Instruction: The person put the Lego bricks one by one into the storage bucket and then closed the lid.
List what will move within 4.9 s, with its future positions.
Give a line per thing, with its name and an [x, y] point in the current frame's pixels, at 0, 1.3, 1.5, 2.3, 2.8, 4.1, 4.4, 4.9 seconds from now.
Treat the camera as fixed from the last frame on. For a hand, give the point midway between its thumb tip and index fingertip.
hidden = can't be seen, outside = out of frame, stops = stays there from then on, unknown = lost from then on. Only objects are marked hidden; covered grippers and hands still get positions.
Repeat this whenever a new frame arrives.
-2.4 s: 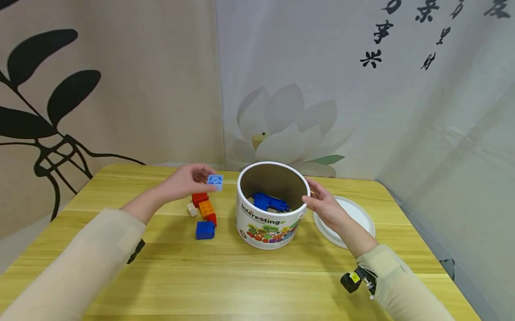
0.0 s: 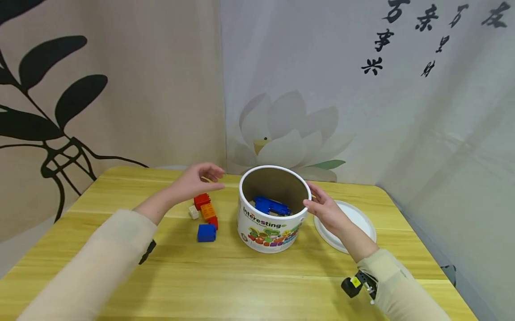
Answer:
dark blue Lego brick: [207, 233] [209, 233] [208, 234] [210, 207] [217, 191] [254, 176] [262, 178] [274, 188]
left hand: [220, 181] [202, 233] [202, 233] [203, 206] [210, 190] [246, 176] [254, 177] [265, 186]

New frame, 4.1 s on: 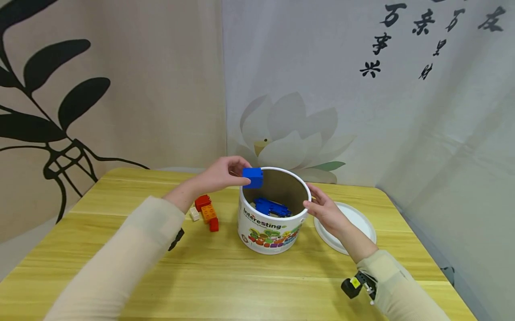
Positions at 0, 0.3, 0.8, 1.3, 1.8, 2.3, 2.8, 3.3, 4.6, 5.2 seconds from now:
dark blue Lego brick: [253, 177] [261, 180] [272, 189] hidden hidden hidden hidden hidden hidden hidden
small cream Lego brick: [195, 214] [195, 214] [195, 214] [195, 214] [195, 214] [195, 214] [195, 212] [195, 214] [199, 191] [216, 176]
left hand: [245, 177] [253, 178] [264, 187] [262, 187] [224, 185] [192, 199] [192, 210] [192, 216] [195, 191] [211, 175]

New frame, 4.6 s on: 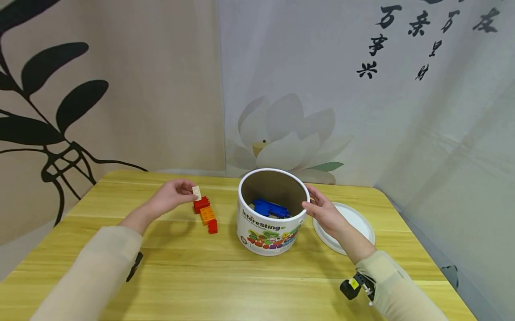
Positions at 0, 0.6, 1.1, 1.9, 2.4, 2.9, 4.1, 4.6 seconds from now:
small cream Lego brick: [197, 193] [214, 177] [241, 171] [272, 181] hidden hidden hidden hidden
left hand: [193, 193] [209, 177] [236, 172] [267, 182] [248, 173] [215, 180] [196, 203] [193, 193]

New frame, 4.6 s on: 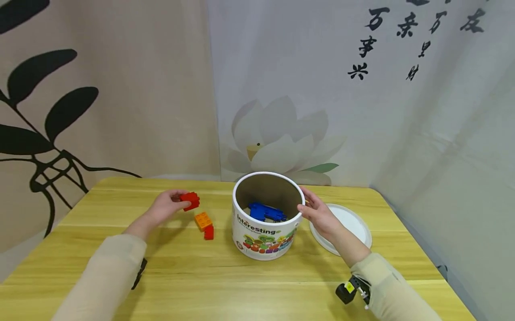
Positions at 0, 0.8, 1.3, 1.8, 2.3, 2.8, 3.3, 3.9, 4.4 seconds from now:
large red Lego brick: [190, 201] [193, 188] [203, 181] [220, 178] [240, 177] [259, 183] [266, 190] hidden hidden
left hand: [186, 199] [188, 184] [198, 178] [214, 174] [235, 174] [253, 181] [259, 187] [240, 181] [205, 197]

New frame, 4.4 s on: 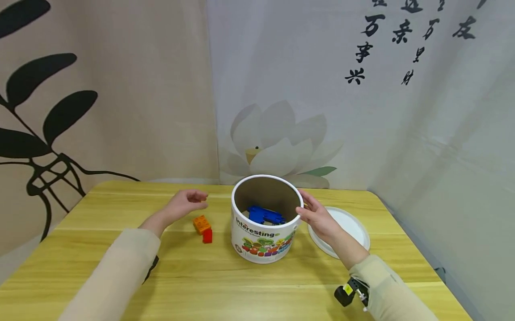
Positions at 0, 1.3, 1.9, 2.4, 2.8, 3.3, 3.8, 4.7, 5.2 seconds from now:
orange Lego brick: [201, 224] [196, 227] [194, 203] [207, 187] [225, 180] [250, 184] [266, 210] stops
left hand: [204, 200] [191, 226] [189, 202] [201, 186] [220, 180] [244, 183] [254, 188] [205, 216] [207, 239]

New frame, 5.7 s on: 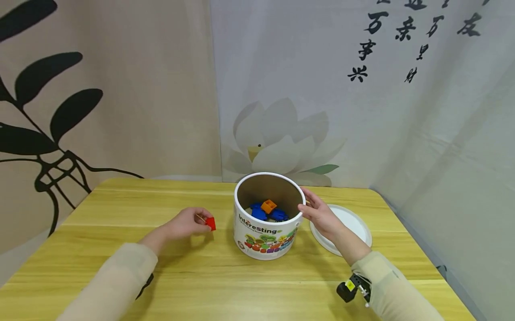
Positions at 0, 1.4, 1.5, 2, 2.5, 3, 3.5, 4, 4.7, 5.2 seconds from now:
small red Lego brick: [210, 224] [224, 182] [228, 182] [249, 183] [259, 199] hidden hidden hidden hidden hidden
left hand: [208, 224] [219, 182] [223, 182] [245, 184] [256, 190] [265, 183] [328, 192] [323, 218] [312, 225] [319, 219]
right hand: [294, 196] [294, 196] [294, 196] [295, 196] [295, 196] [304, 192] [349, 189] [361, 205] [352, 219] [368, 219]

